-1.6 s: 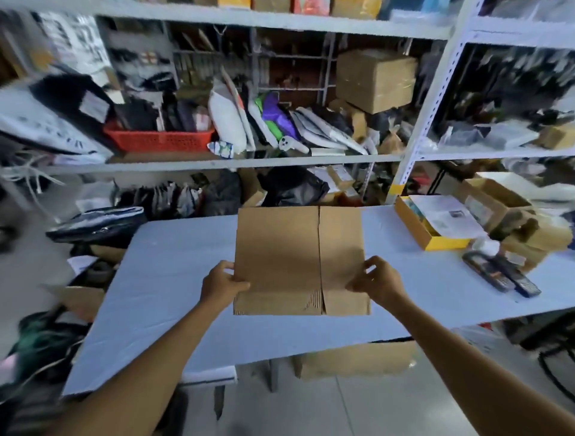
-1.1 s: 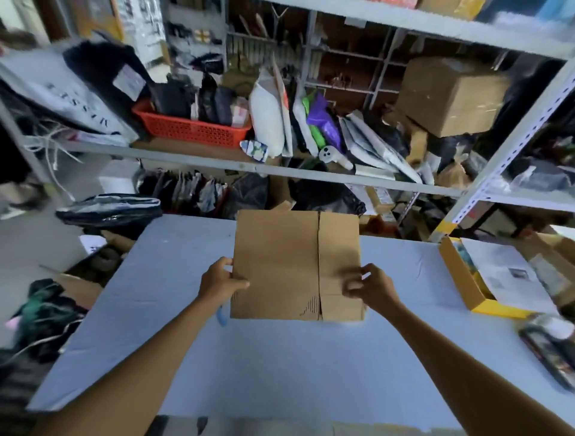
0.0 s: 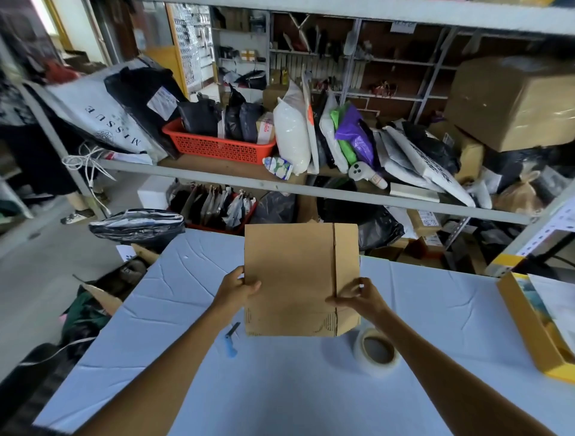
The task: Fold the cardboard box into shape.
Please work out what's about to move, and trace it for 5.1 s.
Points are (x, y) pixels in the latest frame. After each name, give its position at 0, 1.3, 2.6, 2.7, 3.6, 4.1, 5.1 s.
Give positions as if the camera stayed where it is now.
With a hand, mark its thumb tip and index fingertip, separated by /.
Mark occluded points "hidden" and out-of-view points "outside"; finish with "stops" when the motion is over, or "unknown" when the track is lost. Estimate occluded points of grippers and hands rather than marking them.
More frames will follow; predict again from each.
small brown cardboard box: (301, 280) (311, 295) (303, 309) (300, 308) (305, 294) (308, 292) (311, 302)
left hand: (261, 285)/(259, 272) (295, 301)/(285, 279) (256, 321)/(254, 290) (251, 319)/(250, 289) (269, 301)/(264, 282) (277, 298)/(267, 269) (280, 292)/(276, 300)
right hand: (326, 303)/(348, 286) (317, 301)/(331, 286) (324, 304)/(353, 291) (322, 303)/(348, 292) (333, 309)/(341, 275) (341, 298)/(351, 261) (347, 293)/(343, 286)

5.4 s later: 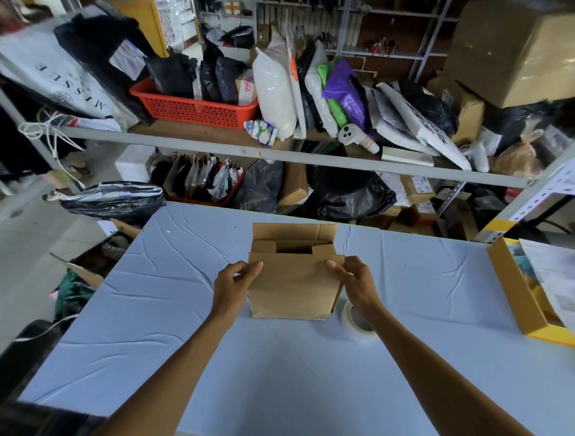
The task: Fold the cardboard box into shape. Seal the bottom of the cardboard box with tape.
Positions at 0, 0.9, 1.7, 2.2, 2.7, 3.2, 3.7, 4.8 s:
small brown cardboard box: (294, 273) (299, 276) (298, 257) (297, 257) (298, 259) (298, 259) (294, 262) (294, 262)
roll of clear packing tape: (360, 321) (360, 321) (360, 321) (360, 321) (360, 321) (360, 321) (364, 315) (326, 236)
left hand: (259, 263)/(256, 274) (270, 260)/(261, 232) (266, 241)/(263, 240) (266, 240)/(260, 240) (267, 238)/(264, 235) (267, 249)/(252, 235) (259, 263)/(245, 255) (293, 192)/(302, 211)
right hand: (330, 261)/(330, 261) (328, 261)/(335, 241) (330, 242)/(334, 247) (329, 242)/(330, 246) (331, 242)/(334, 241) (344, 272)/(363, 259) (353, 328)/(357, 308) (350, 239)/(344, 235)

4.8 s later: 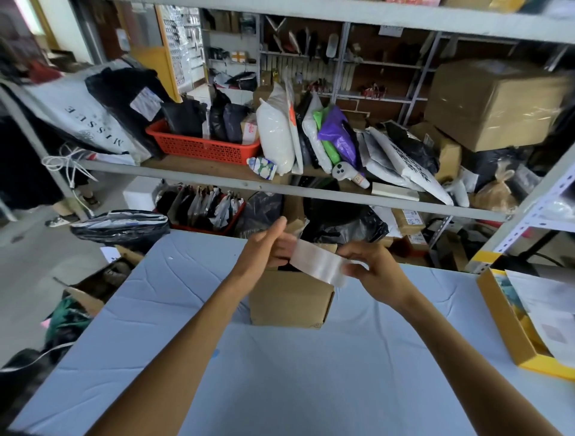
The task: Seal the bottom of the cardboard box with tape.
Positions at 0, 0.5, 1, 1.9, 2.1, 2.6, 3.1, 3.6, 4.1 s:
roll of clear packing tape: (320, 263) (321, 266) (335, 269) (320, 271) (318, 273) (324, 279) (359, 282) (359, 284) (370, 278)
left hand: (291, 223)/(299, 240) (298, 242)/(298, 241) (280, 249)/(288, 238) (281, 260)/(280, 263) (284, 267)/(281, 262) (267, 259)/(270, 257) (262, 261)/(259, 257) (256, 260)/(251, 260) (261, 268)/(259, 267)
right hand: (342, 266)/(335, 262) (341, 269)/(334, 266) (354, 259)/(340, 245) (331, 280)/(330, 264) (330, 280)/(331, 273) (328, 286)/(339, 280) (344, 275)/(357, 275) (345, 277)/(351, 278) (346, 268)/(365, 270)

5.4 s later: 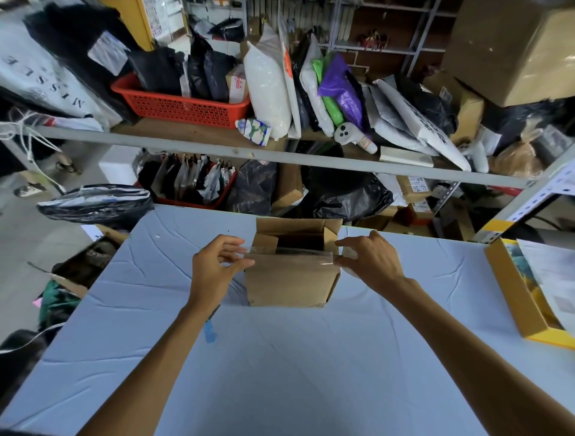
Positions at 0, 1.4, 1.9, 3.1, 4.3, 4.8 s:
left hand: (253, 259)/(244, 243) (253, 257)/(241, 219) (254, 260)/(241, 215) (253, 259)/(248, 242) (254, 259)/(253, 242) (256, 250)/(254, 240)
right hand: (333, 255)/(336, 239) (332, 252)/(322, 237) (335, 261)/(333, 226) (332, 257)/(325, 231) (332, 257)/(327, 233) (329, 254)/(327, 247)

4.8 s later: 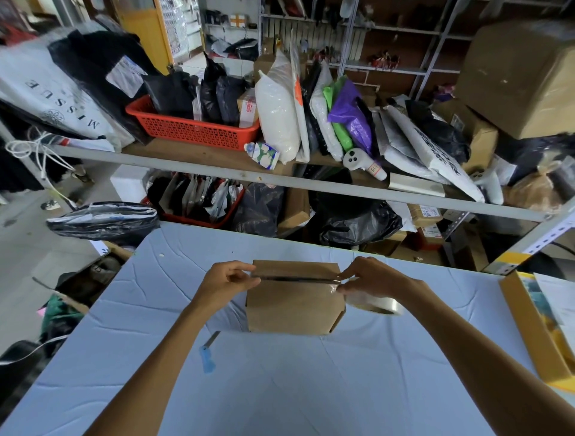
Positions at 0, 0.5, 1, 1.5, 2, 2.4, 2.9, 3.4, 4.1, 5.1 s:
small brown cardboard box: (295, 298) (293, 294) (292, 292) (293, 291) (293, 290) (293, 291) (294, 291) (294, 291) (297, 282) (283, 277)
roll of clear packing tape: (373, 297) (369, 291) (365, 283) (366, 284) (361, 282) (363, 295) (362, 294) (363, 289) (357, 306) (341, 311)
left hand: (259, 281)/(257, 270) (256, 272)/(250, 267) (256, 269)/(250, 262) (257, 265)/(254, 262) (259, 265)/(254, 264) (253, 265)/(248, 272) (256, 267)/(252, 266) (266, 262)/(253, 272) (300, 258)/(261, 244) (302, 295)/(306, 261)
right hand: (334, 288)/(332, 279) (329, 276)/(331, 274) (328, 271)/(335, 269) (328, 278)/(332, 274) (327, 278)/(335, 270) (325, 284)/(344, 273) (326, 282)/(343, 278) (330, 278)/(351, 279) (331, 278)/(357, 285) (327, 292)/(345, 304)

